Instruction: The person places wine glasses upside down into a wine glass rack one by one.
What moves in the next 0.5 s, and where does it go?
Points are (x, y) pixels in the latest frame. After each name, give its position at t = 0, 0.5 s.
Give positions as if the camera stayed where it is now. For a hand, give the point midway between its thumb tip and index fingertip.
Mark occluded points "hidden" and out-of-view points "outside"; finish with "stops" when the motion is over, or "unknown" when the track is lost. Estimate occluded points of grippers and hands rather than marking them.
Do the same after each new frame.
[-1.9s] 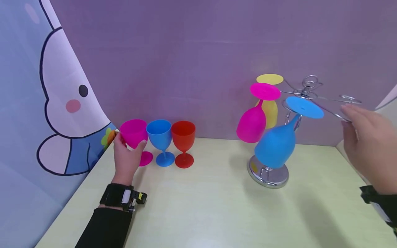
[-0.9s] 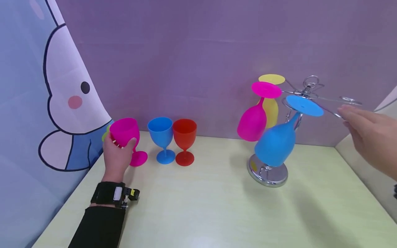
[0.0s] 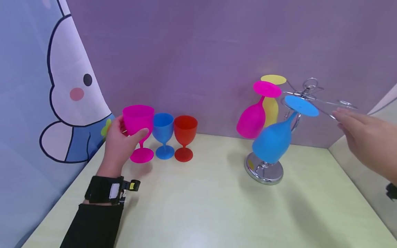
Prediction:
pink plastic wine glass: (140, 127) (164, 132)
left hand: (138, 122) (162, 129)

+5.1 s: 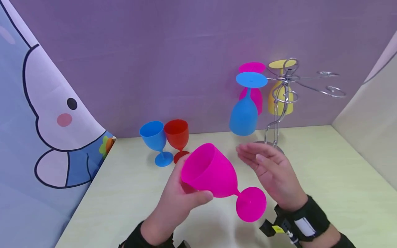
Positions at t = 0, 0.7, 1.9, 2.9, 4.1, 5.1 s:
pink plastic wine glass: (217, 176) (209, 162) (218, 162) (220, 161) (235, 170) (242, 186)
left hand: (206, 166) (193, 156) (204, 160) (205, 161) (207, 163) (233, 187)
right hand: (247, 148) (240, 149) (243, 150) (247, 151) (250, 150) (244, 167)

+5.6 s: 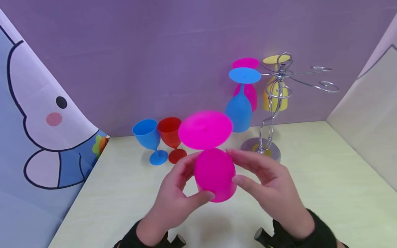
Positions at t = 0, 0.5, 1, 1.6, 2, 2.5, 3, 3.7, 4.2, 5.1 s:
pink plastic wine glass: (213, 164) (215, 163) (218, 162) (219, 160) (233, 158) (267, 140) (284, 131) (292, 125) (286, 121) (280, 123)
left hand: (207, 168) (206, 166) (209, 167) (209, 166) (222, 164) (252, 147) (266, 138) (275, 131) (270, 131) (265, 132)
right hand: (229, 161) (220, 165) (220, 165) (221, 163) (235, 162) (267, 146) (281, 136) (288, 130) (286, 126) (277, 128)

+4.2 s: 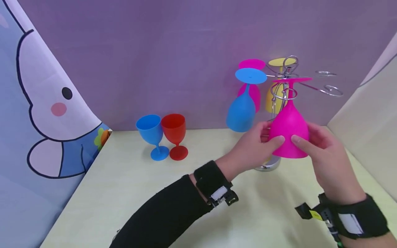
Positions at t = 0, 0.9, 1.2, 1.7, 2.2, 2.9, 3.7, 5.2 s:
pink plastic wine glass: (290, 123) (283, 124) (280, 125) (278, 126) stops
left hand: (273, 132) (268, 133) (266, 132) (257, 136) (225, 147) (195, 141) (150, 123) (156, 131)
right hand: (289, 128) (281, 129) (281, 130) (291, 131) (291, 140) (300, 135) (325, 99) (315, 95)

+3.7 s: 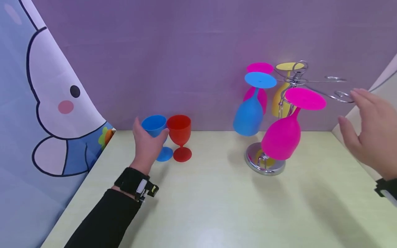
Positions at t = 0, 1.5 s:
left hand: (154, 124) (160, 132)
right hand: (336, 105) (325, 100)

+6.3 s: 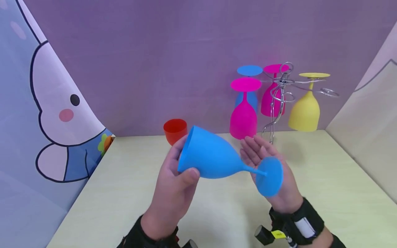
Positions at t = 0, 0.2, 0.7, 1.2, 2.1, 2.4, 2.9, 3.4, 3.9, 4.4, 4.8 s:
blue plastic wine glass: (217, 156) (216, 151) (225, 151) (230, 154) (238, 153) (248, 157) (253, 165) (250, 179) (242, 177) (232, 166) (226, 162)
right hand: (255, 141) (250, 143) (253, 146) (260, 148) (268, 143) (275, 140) (272, 141) (255, 156) (251, 155) (238, 158) (236, 158)

